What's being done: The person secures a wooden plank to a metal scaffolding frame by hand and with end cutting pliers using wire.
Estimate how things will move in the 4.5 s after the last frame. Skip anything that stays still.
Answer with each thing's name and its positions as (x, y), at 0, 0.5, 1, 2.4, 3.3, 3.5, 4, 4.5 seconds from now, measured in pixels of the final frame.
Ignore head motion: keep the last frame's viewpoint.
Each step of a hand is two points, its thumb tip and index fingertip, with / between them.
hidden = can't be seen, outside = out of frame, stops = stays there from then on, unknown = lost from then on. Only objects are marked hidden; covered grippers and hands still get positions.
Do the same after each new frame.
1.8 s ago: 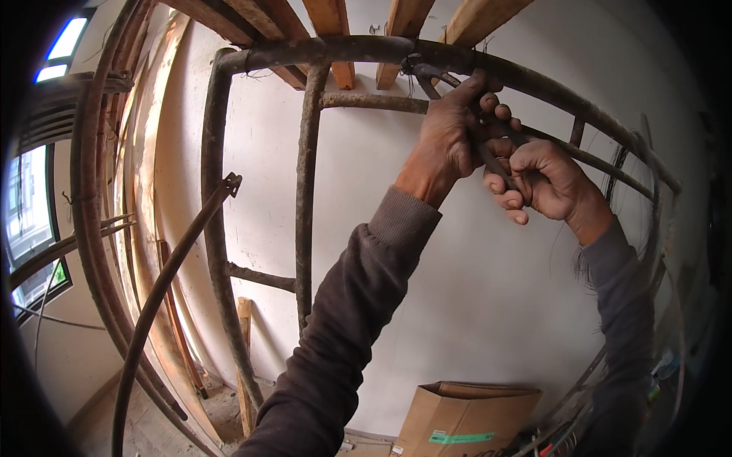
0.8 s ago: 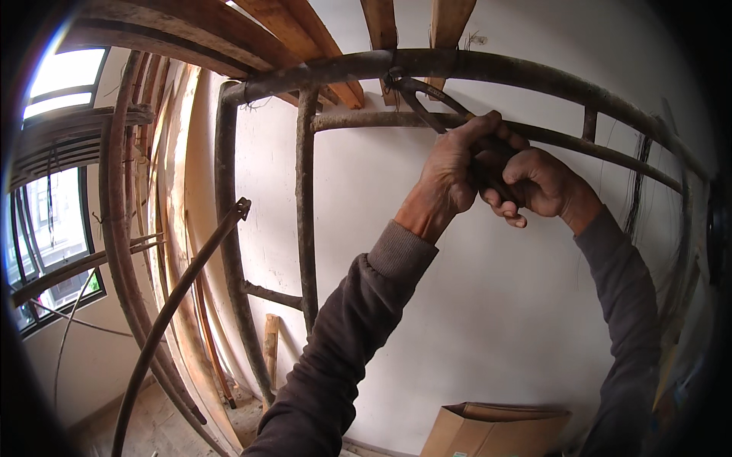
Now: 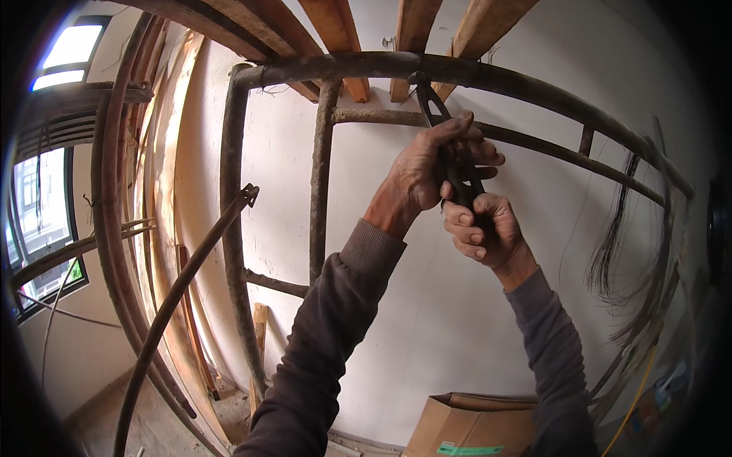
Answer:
end cutting pliers: (445, 139) (434, 140) (442, 144) (461, 136) (464, 129) (463, 133) (440, 139) (458, 133)
left hand: (467, 112)/(479, 137) (451, 121)/(446, 140) (453, 125)/(459, 146) (477, 108)/(500, 130) (489, 113)/(497, 131) (480, 114)/(496, 132) (431, 136)/(469, 150) (467, 132)/(481, 155)
right hand: (483, 201)/(444, 189) (457, 210)/(427, 202) (464, 203)/(451, 194) (502, 195)/(477, 186) (505, 188)/(483, 175) (501, 192)/(472, 182) (460, 195)/(433, 188) (464, 201)/(476, 181)

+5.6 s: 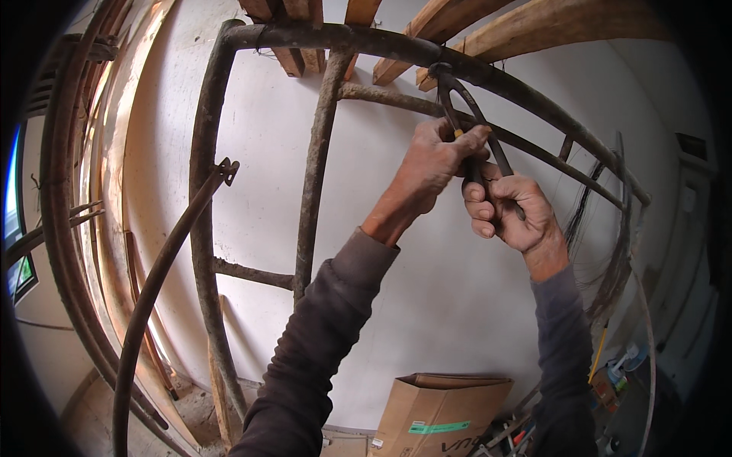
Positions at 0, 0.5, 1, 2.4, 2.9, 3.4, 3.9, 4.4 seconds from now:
end cutting pliers: (472, 131) (456, 137) (467, 139) (465, 143) (462, 129) (468, 134) (456, 135) (508, 230)
left hand: (486, 129)/(483, 144) (445, 125)/(474, 136) (456, 125)/(484, 130) (452, 129)/(478, 127) (474, 127)/(471, 137) (487, 138)/(456, 128) (457, 125)/(445, 122) (506, 166)/(485, 164)
right hand: (497, 189)/(466, 173) (474, 184)/(443, 183) (482, 192)/(458, 179) (495, 197)/(475, 177) (471, 192)/(478, 161) (496, 186)/(458, 171) (474, 202)/(452, 183) (494, 279)/(459, 248)

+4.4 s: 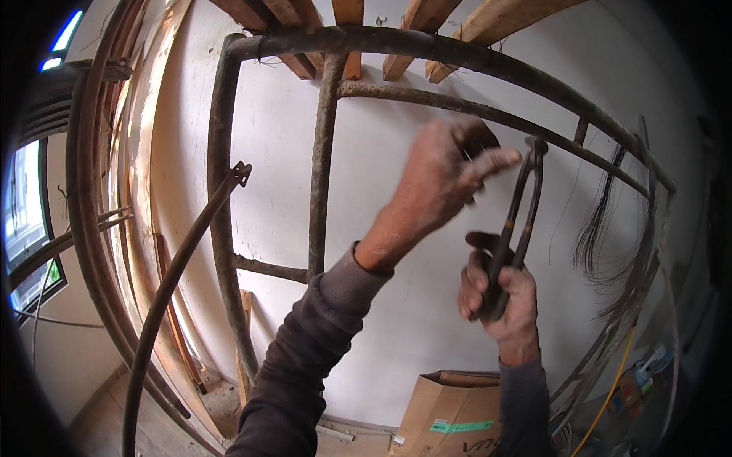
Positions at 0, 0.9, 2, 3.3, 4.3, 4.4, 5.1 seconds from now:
end cutting pliers: (517, 219) (477, 388) (437, 416) (438, 422) (443, 431) (443, 432) (451, 435)
left hand: (508, 151)/(488, 151) (442, 67)/(420, 33) (442, 28)/(428, 20) (445, 20)/outside (520, 24)/outside (533, 23)/outside outside
right hand: (503, 272)/(468, 240) (463, 418)/(452, 406) (431, 444)/(421, 434) (435, 451)/(425, 444) stops

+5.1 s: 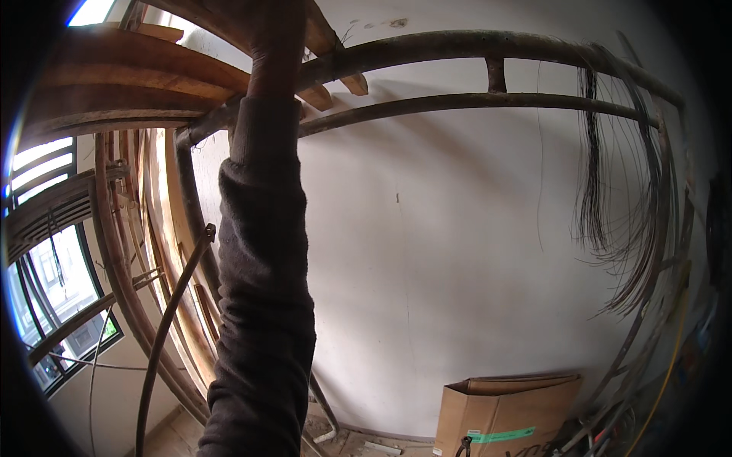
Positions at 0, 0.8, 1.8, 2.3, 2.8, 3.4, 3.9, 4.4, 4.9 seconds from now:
end cutting pliers: (464, 448) (473, 447) (441, 442) (440, 426) (450, 440) (441, 434) (458, 454) outside outside
left hand: outside outside outside outside outside (230, 10)/(179, 6) (258, 356)/(256, 347) (264, 412)/(265, 411) (316, 404)/(310, 404)
right hand: outside/(434, 455) outside/(438, 456) outside (439, 454)/(435, 448) outside (431, 456)/(428, 448) outside outside outside

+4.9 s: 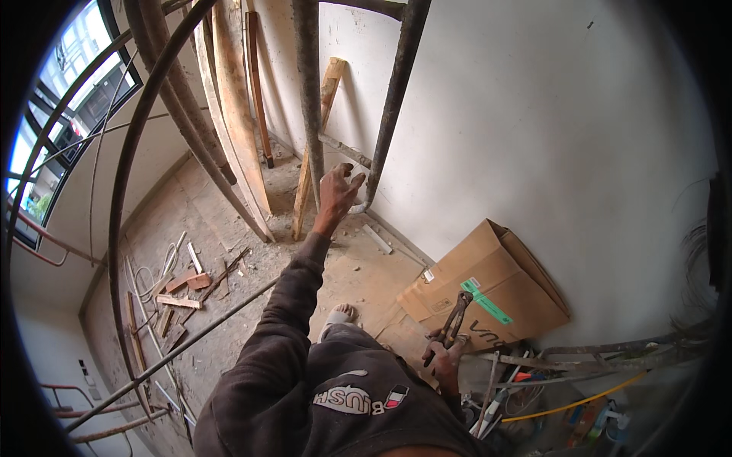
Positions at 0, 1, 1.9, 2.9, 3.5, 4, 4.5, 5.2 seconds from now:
end cutting pliers: (451, 323) (460, 268) (459, 57) (397, 4) (386, 29) stops
length of thin tie wire: hidden (270, 141) hidden hidden hidden hidden (320, 166) (324, 199)
left hand: (361, 172)/(351, 168) (231, 163)/(240, 151) (224, 233)/(225, 235) (267, 204)/(267, 204) (276, 190)/(278, 193) (283, 173)/(286, 179) (307, 162)/(312, 172) (314, 199)/(305, 197)
right hand: (433, 343)/(434, 335) (444, 291)/(442, 283) (417, 93)/(433, 42) (378, 43)/(365, 38) (370, 63)/(372, 50) (405, 125)/(401, 97) (333, 164)/(329, 153) (330, 196)/(330, 202)

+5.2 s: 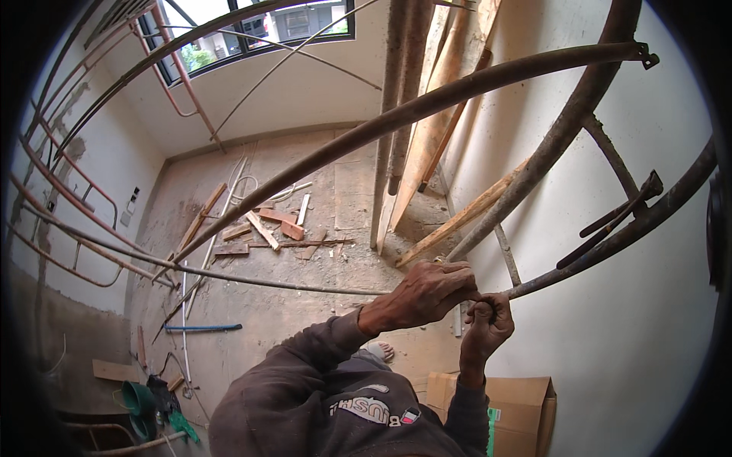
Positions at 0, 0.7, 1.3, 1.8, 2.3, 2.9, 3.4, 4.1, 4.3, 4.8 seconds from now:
length of thin tie wire: (476, 299) (504, 297) (516, 328) (488, 327) (511, 334) (534, 350) (517, 357) (513, 379) (492, 409) (611, 368)
left hand: (473, 298)/(468, 291) (503, 217)/(517, 221) (544, 263)/(548, 260) (515, 263)/(508, 282) (502, 242)/(505, 268) (537, 276)/(551, 292) (537, 310)/(535, 323) (545, 310)/(543, 330) (537, 285)/(539, 311) unknown
right hand: (479, 296)/(475, 300) (481, 307)/(484, 303) (489, 329)/(486, 333) (474, 345)/(469, 334) (514, 357)/(513, 351) (521, 382)/(514, 377) (507, 382)/(500, 378) (504, 406)/(501, 398) (473, 441)/(469, 437) (554, 438)/(550, 441)

